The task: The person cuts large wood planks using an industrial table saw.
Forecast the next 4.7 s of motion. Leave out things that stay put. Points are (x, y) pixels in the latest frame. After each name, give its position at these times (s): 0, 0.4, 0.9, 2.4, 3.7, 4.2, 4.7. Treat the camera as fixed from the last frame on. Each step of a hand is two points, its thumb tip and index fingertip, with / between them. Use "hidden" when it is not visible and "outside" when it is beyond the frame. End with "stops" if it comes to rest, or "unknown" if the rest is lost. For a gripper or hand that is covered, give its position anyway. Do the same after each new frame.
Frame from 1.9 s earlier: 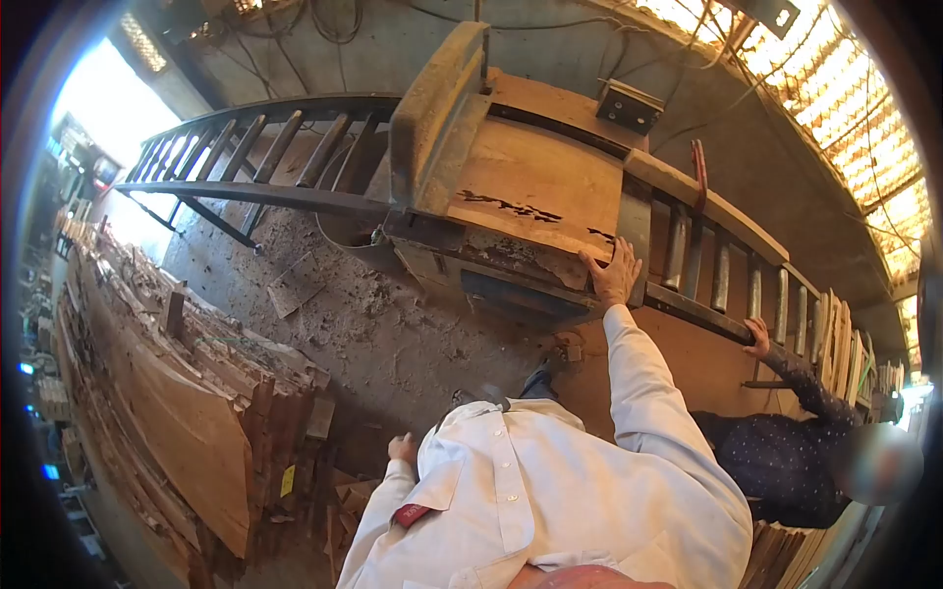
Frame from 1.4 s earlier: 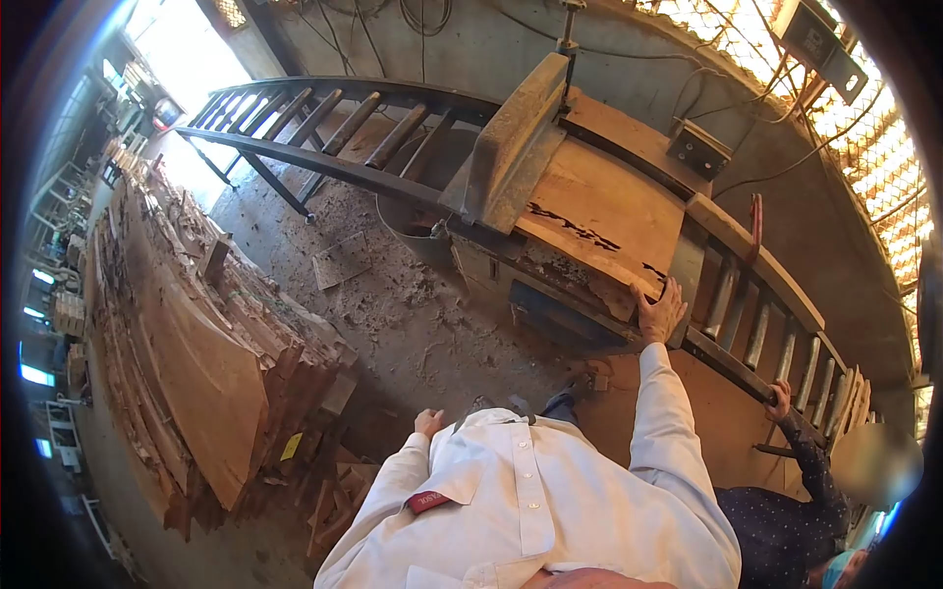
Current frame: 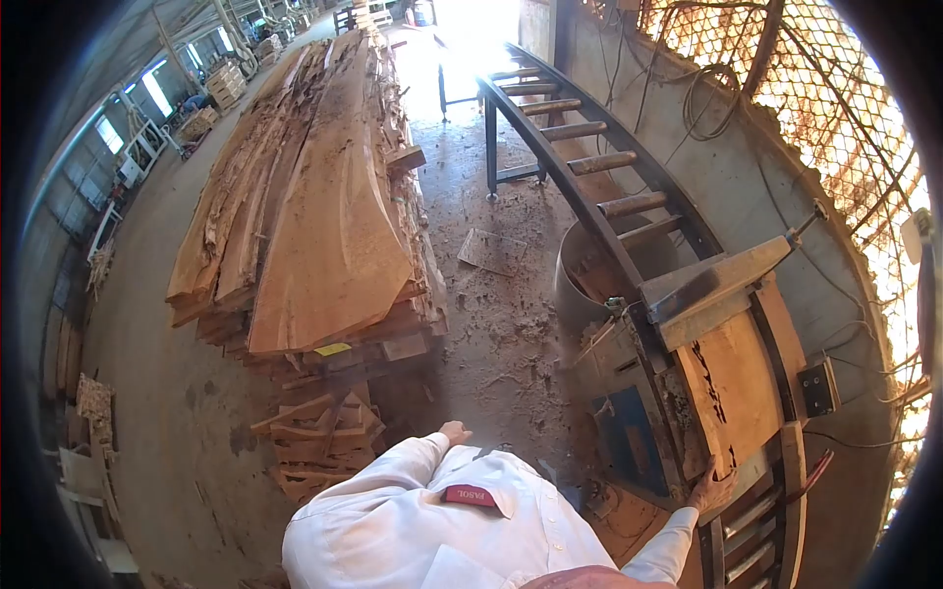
short wide wood board with dark cracks: (734, 386) (731, 392) (747, 391) (703, 357) (718, 438) stops
small narrow wood offcut: hidden hidden hidden (649, 262) (653, 410) (649, 422) (570, 357)
left hand: (472, 434)/(465, 434) (480, 435)/(471, 435) (515, 423)/(502, 423) (662, 359)/(658, 371) (679, 396)/(664, 389) (676, 405)/(669, 393) (594, 327)/(588, 328)
right hand: (714, 458)/(737, 470) (715, 458)/(737, 467) (718, 459)/(741, 470) (699, 438)/(692, 434) (743, 443)/(757, 462) unknown

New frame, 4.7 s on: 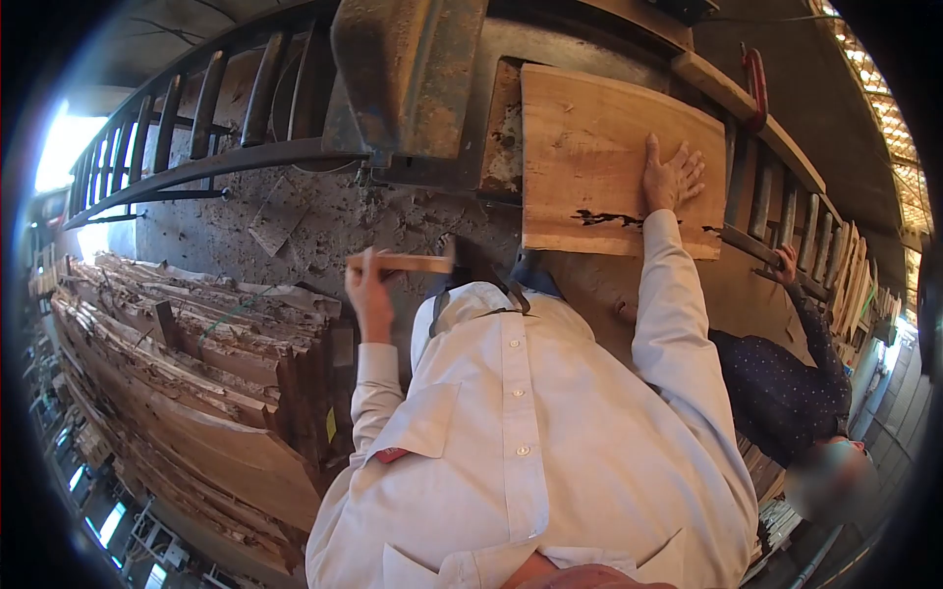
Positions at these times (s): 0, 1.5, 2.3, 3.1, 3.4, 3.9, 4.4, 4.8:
short wide wood board with dark cracks: (616, 162) (544, 224) (544, 224) (544, 224) hidden hidden hidden hidden
long wide tapered wood plank: (177, 434) (177, 434) (177, 434) (217, 487) (218, 496) (212, 502) (209, 481) (225, 464)
left hand: (371, 252)/(372, 253) (419, 382)/(420, 388) (453, 432)/(462, 433) (291, 531)/(301, 530) (289, 532)/(301, 530) (287, 531)/(300, 529) (296, 520)/(313, 519) (334, 522)/(349, 523)
right hand: (650, 140)/(689, 145) (516, 292)/(523, 294) (501, 281)/(512, 273) (274, 421)/(280, 419) (264, 460)/(262, 449) (247, 458)/(251, 450) (252, 423)/(258, 413) (298, 404)/(301, 389)

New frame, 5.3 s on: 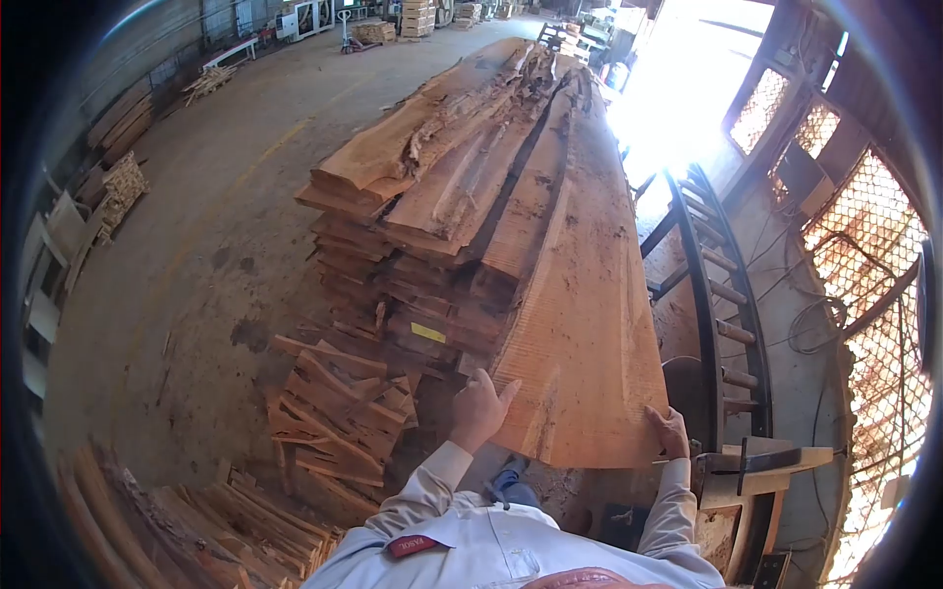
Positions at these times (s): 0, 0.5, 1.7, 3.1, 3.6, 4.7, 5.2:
long wide tapered wood plank: (592, 287) (546, 299) (522, 273) (653, 396) (694, 412) (729, 389) (729, 361)
left hand: (517, 383)/(484, 382) (448, 367)/(411, 366) (397, 290)/(372, 281) (612, 467)/(601, 466) (669, 501)/(660, 500) (703, 507)/(697, 510) (699, 501)/(694, 503)
right hand: (649, 408)/(649, 406) (592, 433)/(594, 431) (514, 411)/(523, 414) (684, 536)/(678, 509) (710, 556)/(701, 528) (695, 541)/(687, 539) (700, 535)/(692, 535)

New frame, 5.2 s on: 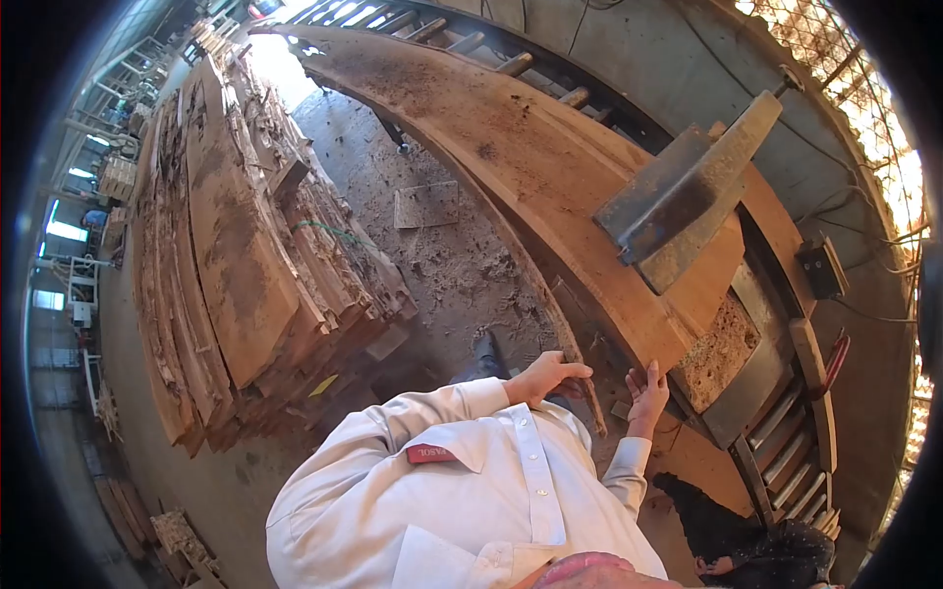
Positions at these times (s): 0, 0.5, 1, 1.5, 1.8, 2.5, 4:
long wide tapered wood plank: (494, 133) (545, 184) (557, 199) (539, 178) (523, 165) (505, 162) (539, 166)
long thin wood strip: (494, 221) (480, 270) (303, 362) (382, 313) (156, 435) (287, 541) hidden
left hand: (588, 369)/(588, 370) (518, 383)/(530, 395) (301, 475)/(319, 463) (406, 454)/(407, 453) (228, 535)/(223, 539) (347, 530)/(354, 538) (409, 419)/(406, 418)

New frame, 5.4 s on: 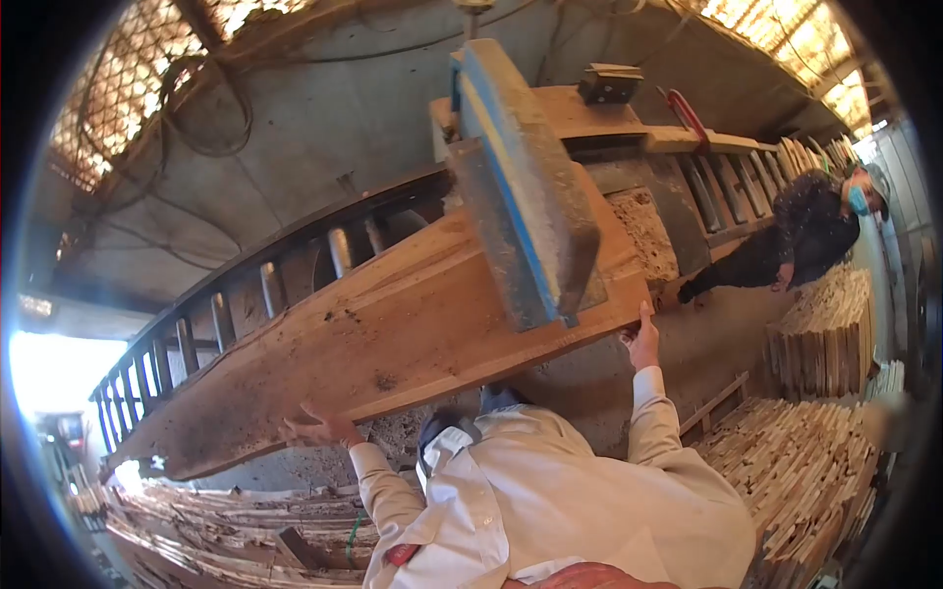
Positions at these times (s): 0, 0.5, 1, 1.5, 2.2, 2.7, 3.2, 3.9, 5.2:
long wide tapered wood plank: (346, 346) (259, 391) (268, 369) (310, 360) (286, 362) (242, 382) (262, 368) (324, 339) (399, 323)
left hand: (306, 402)/(284, 415) (272, 414)/(253, 425) (250, 395)/(231, 403) (258, 395)/(240, 399) (259, 397)/(244, 398) (254, 407)/(236, 410) (253, 406)/(237, 405) (257, 398)/(243, 396) (304, 385)/(298, 396)
right hand: (646, 303)/(633, 313) (621, 316)/(612, 312) (605, 323)/(597, 322) (599, 328)/(585, 331) (599, 333)/(591, 326) (602, 309)/(604, 308) (607, 300)/(601, 291) (606, 304)/(605, 306) (619, 337)/(615, 326)

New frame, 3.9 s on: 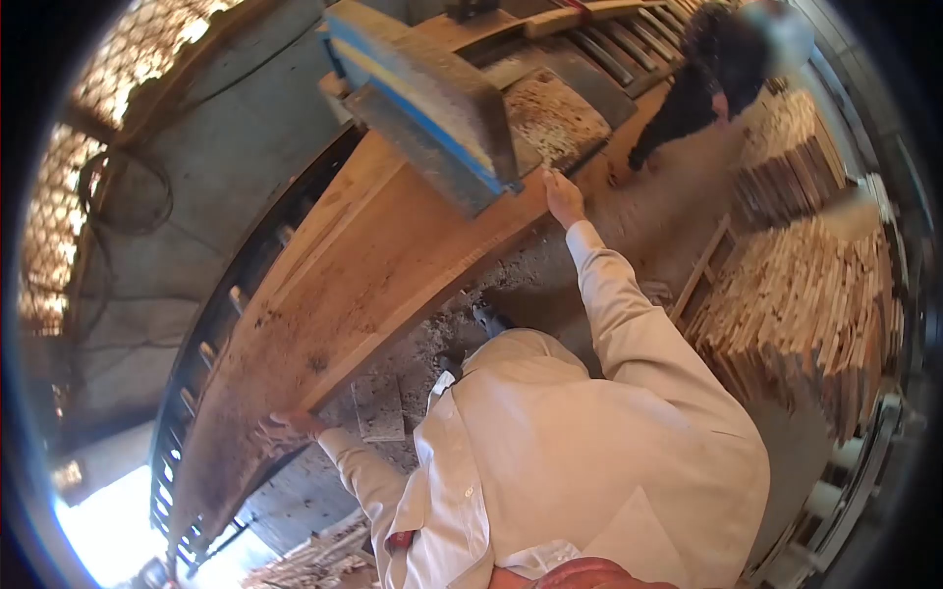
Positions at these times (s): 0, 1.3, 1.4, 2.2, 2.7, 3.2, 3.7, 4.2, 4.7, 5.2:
long wide tapered wood plank: (302, 317) (361, 264) (358, 267) (333, 294) (341, 302) (338, 301) (305, 330) (309, 324) (320, 318) (319, 311)
left hand: (271, 413)/(259, 419) (307, 377)/(307, 393) (313, 379)/(300, 398) (299, 400)/(283, 418) (296, 401)/(280, 424) (294, 392)/(282, 420) (280, 402)/(300, 428) (292, 407)/(284, 417) (292, 406)/(279, 417) (321, 379)/(315, 386)
right hand: (549, 172)/(550, 177) (574, 193)/(566, 188) (573, 195)/(565, 190) (542, 224)/(537, 217) (536, 235)/(532, 226) (534, 240)/(534, 244) (529, 236)/(532, 249) (526, 237)/(524, 253) (532, 233)/(527, 250) (577, 231)/(573, 240)

